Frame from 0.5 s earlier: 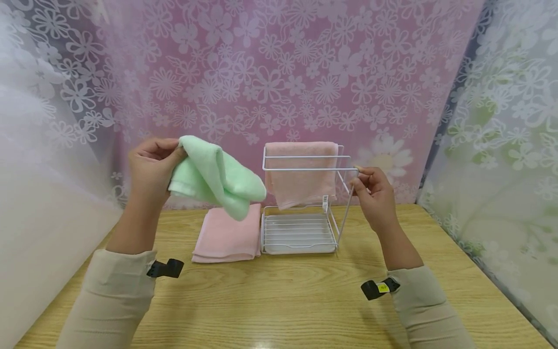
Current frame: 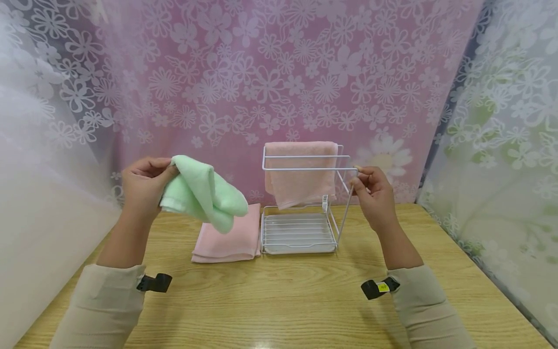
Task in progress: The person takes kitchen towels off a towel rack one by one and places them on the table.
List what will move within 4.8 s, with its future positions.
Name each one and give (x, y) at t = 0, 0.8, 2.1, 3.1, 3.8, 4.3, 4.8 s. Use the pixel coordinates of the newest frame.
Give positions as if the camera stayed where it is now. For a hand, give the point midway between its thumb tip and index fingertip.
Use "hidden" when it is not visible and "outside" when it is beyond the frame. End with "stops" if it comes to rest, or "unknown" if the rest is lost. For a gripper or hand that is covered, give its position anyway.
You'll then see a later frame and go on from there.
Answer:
light green towel: (202, 194) (188, 214) (166, 235) (161, 247) (155, 241) (157, 232) (158, 233)
left hand: (186, 163) (171, 188) (148, 215) (145, 235) (135, 229) (145, 221) (146, 226)

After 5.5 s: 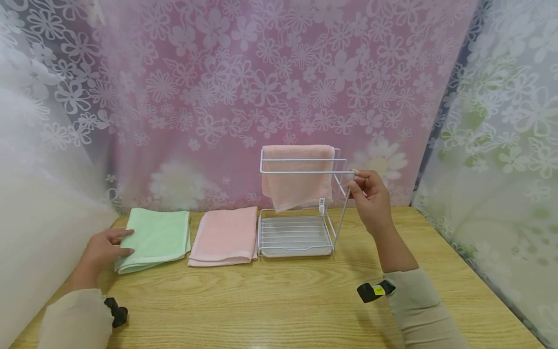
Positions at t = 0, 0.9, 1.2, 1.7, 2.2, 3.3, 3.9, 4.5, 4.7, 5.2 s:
left hand: (142, 241) (147, 233) (155, 226) (164, 221) (174, 219) (194, 215) (206, 211) (219, 206) (223, 203) (238, 195)

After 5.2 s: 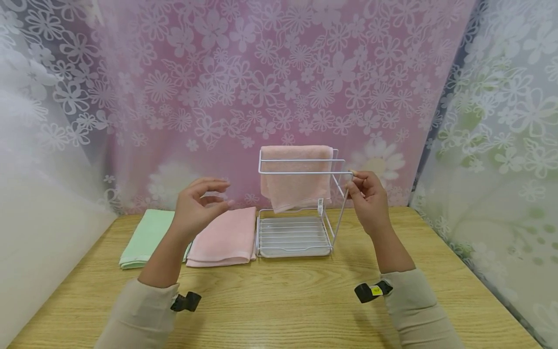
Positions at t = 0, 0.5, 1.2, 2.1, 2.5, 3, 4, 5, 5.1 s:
left hand: (237, 195) (254, 183) (273, 174) (283, 160) (288, 156) (287, 151) (287, 149) (289, 145) (290, 143)

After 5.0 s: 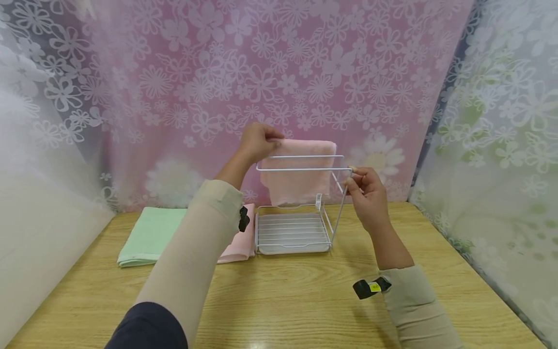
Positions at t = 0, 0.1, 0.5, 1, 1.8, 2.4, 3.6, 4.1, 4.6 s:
pink towel with white tag: (296, 172) (296, 170) (290, 165) (287, 165) (282, 173) (290, 174) (283, 147) (274, 137) (260, 131)
left hand: (287, 141) (288, 139) (288, 133) (287, 133) (281, 154) (285, 148) (268, 120) (255, 109) (234, 105)

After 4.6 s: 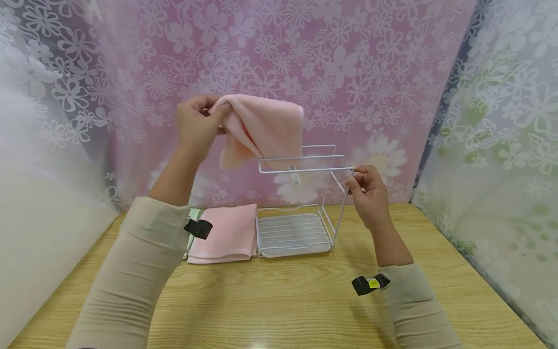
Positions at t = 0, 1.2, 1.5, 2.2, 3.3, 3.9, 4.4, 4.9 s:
pink towel with white tag: (263, 131) (222, 135) (209, 141) (193, 170) (202, 217) (207, 236) (219, 257) (213, 273)
left hand: (238, 105) (189, 105) (176, 112) (165, 139) (181, 185) (192, 204) (198, 221) (192, 236)

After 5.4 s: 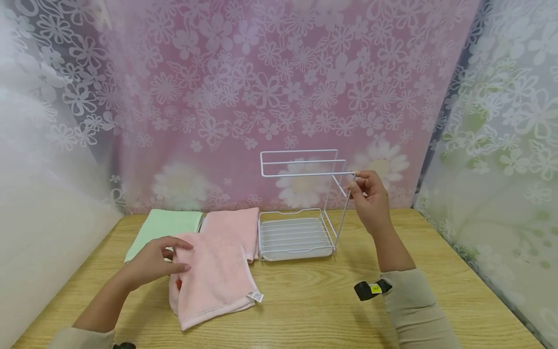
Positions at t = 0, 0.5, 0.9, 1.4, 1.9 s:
pink towel with white tag: (212, 278) (220, 281) (217, 288) (194, 292) (180, 287)
left hand: (198, 256) (210, 257) (205, 259) (185, 265) (178, 261)

